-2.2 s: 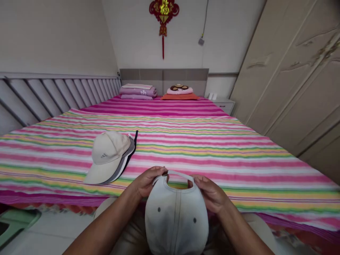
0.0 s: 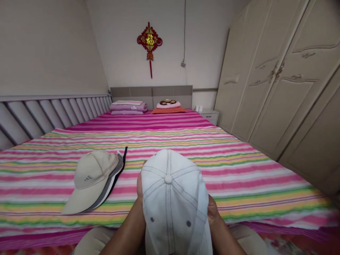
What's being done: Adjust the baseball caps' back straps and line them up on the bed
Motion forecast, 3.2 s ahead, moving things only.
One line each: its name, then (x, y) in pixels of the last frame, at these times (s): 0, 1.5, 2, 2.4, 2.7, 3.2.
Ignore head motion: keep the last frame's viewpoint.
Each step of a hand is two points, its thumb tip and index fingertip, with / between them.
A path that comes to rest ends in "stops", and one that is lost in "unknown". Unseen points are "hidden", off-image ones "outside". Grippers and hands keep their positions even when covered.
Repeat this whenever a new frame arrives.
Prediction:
white baseball cap with navy logo: hidden (187, 206) (181, 202) (197, 192) (225, 167) (235, 155)

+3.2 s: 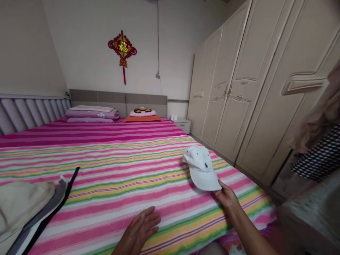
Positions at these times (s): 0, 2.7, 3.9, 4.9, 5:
white baseball cap with navy logo: (201, 168) (193, 180) stops
beige baseball cap: (19, 211) hidden (129, 246) outside outside
right hand: (214, 180)/(213, 174) outside (161, 208)/(152, 209) outside/(158, 241) outside/(158, 247)

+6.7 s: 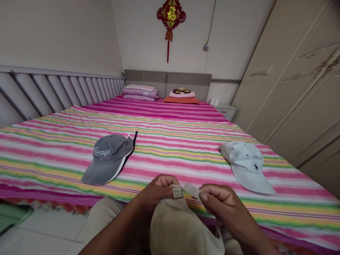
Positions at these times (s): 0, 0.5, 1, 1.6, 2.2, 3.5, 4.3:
beige baseball cap: (182, 227) (181, 227) (182, 228) (184, 230) (185, 232) (189, 234) (189, 234)
left hand: (179, 190)/(177, 192) (178, 190)/(177, 192) (181, 194)/(185, 194) (184, 195)/(185, 191) (186, 198)/(186, 193) (187, 206)/(186, 194) (186, 201)/(188, 194)
right hand: (199, 193)/(201, 207) (194, 193)/(196, 205) (193, 191)/(193, 200) (193, 193)/(195, 202) (192, 193)/(196, 203) (198, 191)/(202, 202) (196, 194)/(197, 201)

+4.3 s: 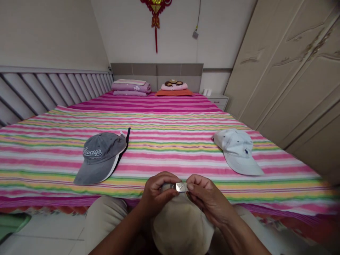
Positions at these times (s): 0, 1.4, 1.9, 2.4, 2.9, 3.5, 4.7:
left hand: (178, 191)/(180, 184) (179, 192)/(178, 184) (179, 196)/(179, 188) (178, 196)/(178, 187) (179, 196)/(179, 187) (179, 201)/(179, 191) (175, 189)/(171, 190)
right hand: (187, 183)/(189, 189) (188, 182)/(191, 189) (183, 186)/(186, 192) (183, 187)/(188, 195) (184, 188)/(189, 193) (185, 194)/(190, 190) (181, 197)/(177, 192)

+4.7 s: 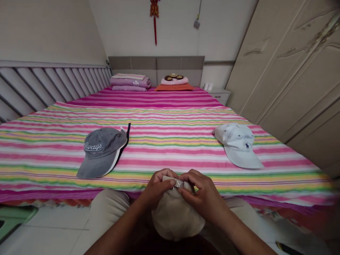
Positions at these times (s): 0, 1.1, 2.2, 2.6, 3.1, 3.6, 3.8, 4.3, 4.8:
left hand: (175, 181)/(172, 183) (172, 184)/(169, 185) (173, 173)/(177, 180) (173, 179)/(176, 179) (175, 182)/(177, 181) (177, 185)/(178, 184) (178, 191)/(178, 184) (179, 198)/(178, 187) (177, 195)/(176, 187)
right hand: (181, 189)/(177, 184) (183, 177)/(181, 183) (186, 183)/(188, 189) (186, 183)/(190, 189) (185, 183)/(190, 192) (182, 187)/(189, 193) stops

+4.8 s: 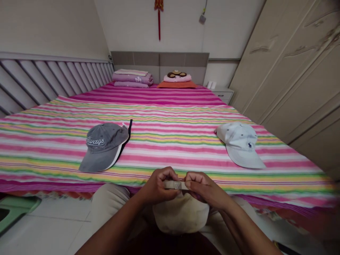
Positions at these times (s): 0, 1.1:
left hand: (179, 191)/(177, 183) (172, 185)/(181, 177)

